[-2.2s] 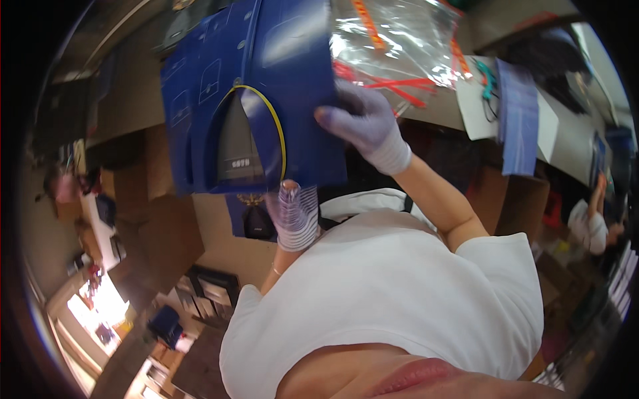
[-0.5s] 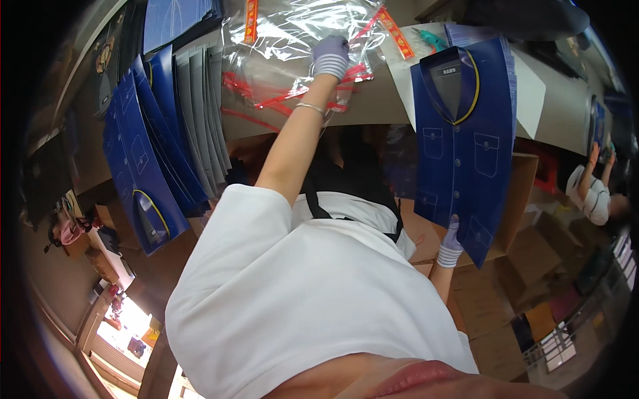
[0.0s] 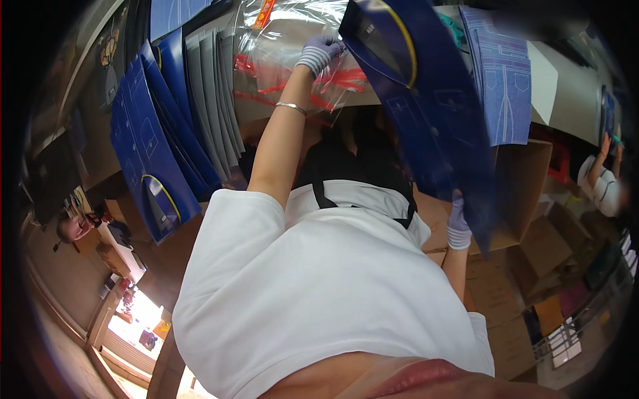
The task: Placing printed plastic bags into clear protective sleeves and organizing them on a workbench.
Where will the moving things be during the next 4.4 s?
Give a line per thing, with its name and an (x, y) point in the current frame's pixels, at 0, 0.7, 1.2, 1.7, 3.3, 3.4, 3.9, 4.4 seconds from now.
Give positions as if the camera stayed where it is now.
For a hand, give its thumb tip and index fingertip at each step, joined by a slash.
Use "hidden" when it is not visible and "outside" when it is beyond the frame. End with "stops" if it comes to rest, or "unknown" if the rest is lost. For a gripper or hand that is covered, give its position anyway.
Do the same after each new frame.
dark blue paper shirt: (434, 110) (414, 66) (386, 67) (386, 67) (456, 159) (406, 170) (397, 121) (391, 114)
clear plastic sleeve: (305, 35) (284, 30) (310, 47) (289, 30) (341, 33) (337, 29) (308, 34) (306, 37)
red adhesive backing strip: hidden hidden (373, 65) hidden hidden hidden (333, 43) (331, 46)
left hand: (344, 46)/(342, 48) (309, 34)/(311, 36) (336, 67)/(328, 58) (253, 39)/(249, 34) (311, 38)/(306, 35) (315, 43)/(311, 38) (284, 68)/(282, 61) (280, 70)/(277, 67)
right hand: (456, 192)/(467, 183) (436, 136)/(436, 147) (345, 67)/(339, 61) outside/(191, 18) (519, 222)/(521, 208) (485, 209)/(483, 200) (449, 167)/(445, 160) (441, 167)/(440, 158)

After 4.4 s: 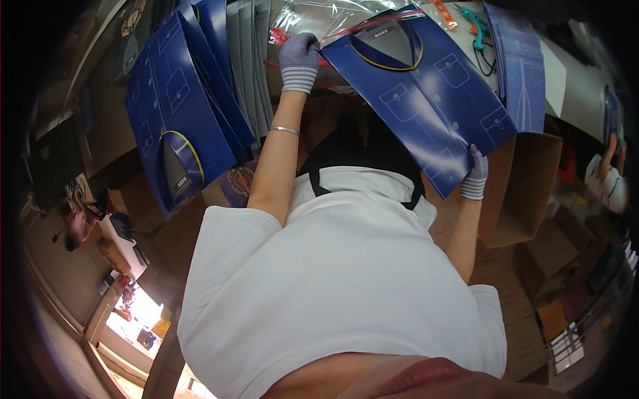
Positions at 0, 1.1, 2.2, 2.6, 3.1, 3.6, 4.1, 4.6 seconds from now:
dark blue paper shirt: (427, 92) (413, 84) (404, 69) (377, 82) (391, 85) (402, 71) (371, 16) (366, 17)
clear plastic sleeve: (344, 15) (363, 10) (398, 28) (360, 39) (394, 49) (402, 70) (364, 17) (355, 20)
light blue paper trousers: (519, 68) (519, 68) (519, 68) (519, 68) (519, 68) (519, 68) (519, 68) (532, 105)
red adhesive backing strip: (369, 25) (382, 37) (404, 68) (376, 74) (395, 106) (409, 152) (416, 74) (409, 73)
left hand: (318, 44)/(314, 41) (337, 28)/(338, 30) (350, 53)/(346, 52) (318, 74)/(312, 73) (339, 83)/(337, 82) (347, 149)/(348, 144) (359, 100)/(364, 98) (380, 63)/(381, 61)
right hand: (472, 146)/(469, 139) (434, 134)/(422, 136) (460, 58)/(458, 54) (457, 88)/(458, 84) (449, 86)/(451, 84) (474, 129)/(470, 125) (419, 88)/(415, 81) (529, 150)/(527, 148)

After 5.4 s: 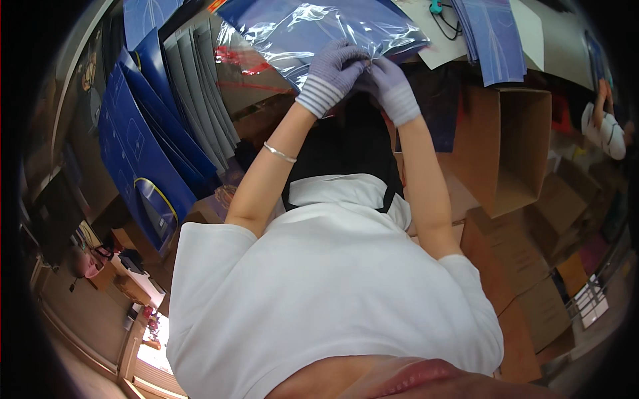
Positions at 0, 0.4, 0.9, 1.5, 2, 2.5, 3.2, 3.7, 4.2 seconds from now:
dark blue paper shirt: (324, 35) (315, 50) (318, 59) (319, 61) (322, 62) (304, 65) (304, 38) (449, 95) (447, 133)
clear plastic sleeve: (324, 35) (315, 50) (318, 59) (318, 61) (321, 62) (304, 65) (304, 37) (449, 95) (447, 132)
light blue paper trousers: (319, 30) (309, 39) (320, 43) (326, 43) (335, 41) (306, 54) (298, 27) hidden hidden
red adhesive backing strip: (344, 77) (333, 90) (341, 89) (340, 91) (338, 94) (464, 142) (384, 12) (564, 148) hidden
left hand: (362, 63)/(364, 56) (270, 89)/(280, 89) (284, 104)/(290, 105) (277, 106)/(283, 113) (284, 103)/(285, 107) (279, 107)/(289, 110) (233, 84)/(241, 70) (227, 85)/(244, 68) (280, 76)/(283, 70)
right hand: (365, 67)/(358, 58) (342, 98)/(340, 92) (299, 112)/(298, 105) (294, 115)/(293, 105) (288, 114)/(291, 105) (443, 144)/(445, 139) (366, 0)/(369, 4) (527, 126)/(518, 110) (408, 96)/(407, 88)

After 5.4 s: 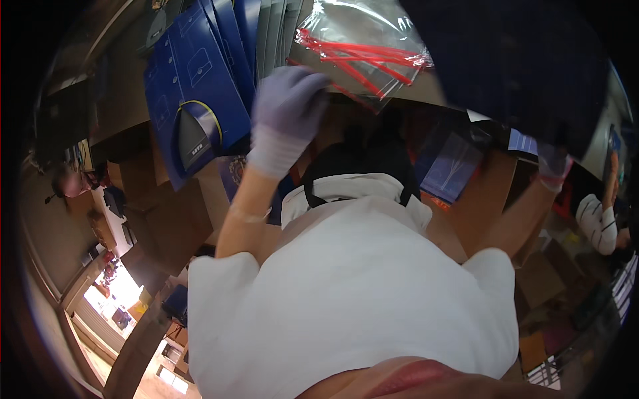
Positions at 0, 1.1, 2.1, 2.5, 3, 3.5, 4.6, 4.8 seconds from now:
red adhesive backing strip: (554, 178) (479, 222) (484, 216) (487, 200) (474, 199) (475, 201) (475, 146) (473, 60)
dark blue paper shirt: (509, 65) (461, 76) (431, 139) (431, 125) (444, 108) (449, 110) (402, 93) (413, 87)
clear plastic sleeve: (364, 30) (349, 27) (368, 34) (386, 26) (381, 28) (397, 32) (387, 32) (399, 37)
left hand: (320, 92)/(326, 80) (368, 33)/(368, 35) (386, 42)/(385, 43) (361, 7)/(364, 7) (369, 44)/(363, 36) (369, 47)/(363, 35) (355, 42)/(347, 43) (357, 42)/(350, 43)
right hand: (546, 134)/(547, 112) (484, 179)/(490, 168) (474, 186)/(474, 178) (476, 165)/(474, 159) (469, 162)/(472, 154) (471, 163)/(476, 156) (454, 129)/(455, 129) (457, 47)/(461, 47)

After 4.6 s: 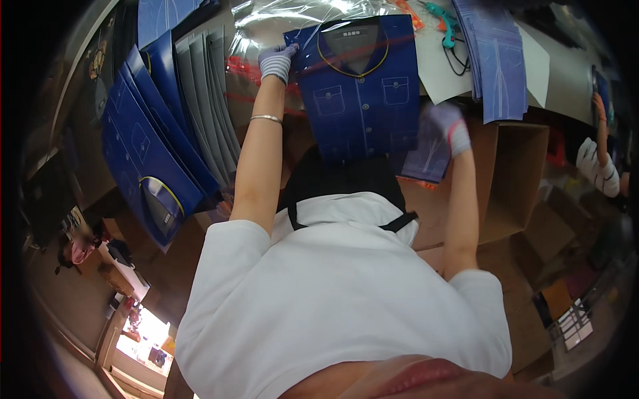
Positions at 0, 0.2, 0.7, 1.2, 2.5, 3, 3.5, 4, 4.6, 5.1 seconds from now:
red adhesive backing strip: (453, 131) (437, 36) (449, 110) (443, 177) (461, 224) (426, 185) (391, 130) (335, 133) (432, 185) (436, 119)
dark blue paper shirt: (361, 92) (368, 93) (370, 93) (361, 95) (355, 31) (348, 45) (351, 67) (355, 78) (340, 79) (333, 71)
clear plastic sleeve: (334, 25) (349, 27) (365, 53) (359, 93) (355, 31) (348, 45) (351, 67) (355, 78) (340, 79) (333, 71)
light blue paper trousers: (497, 60) (497, 60) (497, 60) (497, 60) (483, 127) (400, 95) (346, 56) (354, 77) (343, 82) (333, 74)
left hand: (301, 45)/(294, 47) (303, 45)/(297, 47) (306, 92)/(303, 90) (330, 186)/(333, 180) (370, 56)/(368, 55) (387, 74)/(385, 69) (304, 91)/(308, 92) (300, 116)/(304, 116) (295, 121)/(307, 124) (249, 98)/(273, 82)
right hand: (427, 117)/(429, 116) (416, 24)/(421, 23) (427, 87)/(426, 85) (434, 140)/(433, 141) (472, 185)/(472, 180) (404, 147)/(400, 144) (364, 124)/(364, 118) (306, 127)/(308, 118) (413, 177)/(412, 168) (417, 97)/(406, 95)

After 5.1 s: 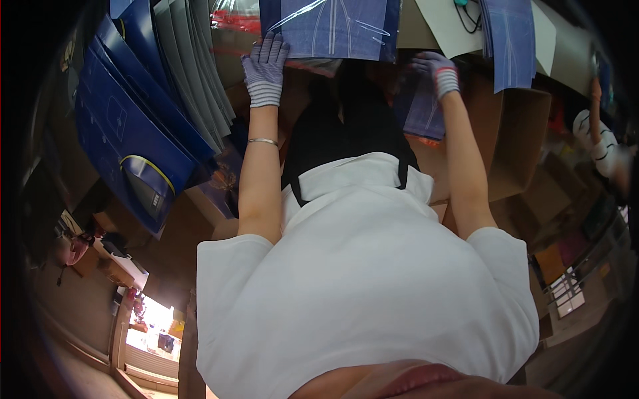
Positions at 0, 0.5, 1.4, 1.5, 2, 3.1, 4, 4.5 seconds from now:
red adhesive backing strip: (444, 73) (517, 101) (399, 81) (399, 80) (475, 21) (492, 187) (521, 187) (474, 138)
dark blue paper shirt: (332, 22) (430, 63) (429, 95) (431, 99) (423, 123) (423, 123) hidden hidden
clear plastic sleeve: (332, 22) (430, 63) (429, 95) (431, 99) (423, 123) (423, 123) hidden hidden
light blue paper trousers: (332, 25) (410, 60) hidden hidden hidden hidden hidden hidden
dark blue paper shirt: (122, 140) (122, 140) (121, 150) (121, 144) (277, 104) (479, 77) (459, 98) (391, 72)
left hand: (237, 56)/(263, 37) (241, 54)/(263, 36) (151, 111)/(129, 120) (155, 115)/(136, 124) (196, 228)/(201, 222) outside outside outside
right hand: (423, 50)/(412, 48) (490, 50)/(487, 31) (387, 82)/(391, 77) (379, 81)/(382, 73) outside (491, 144)/(500, 140) (513, 152)/(513, 131) (453, 106)/(448, 99)

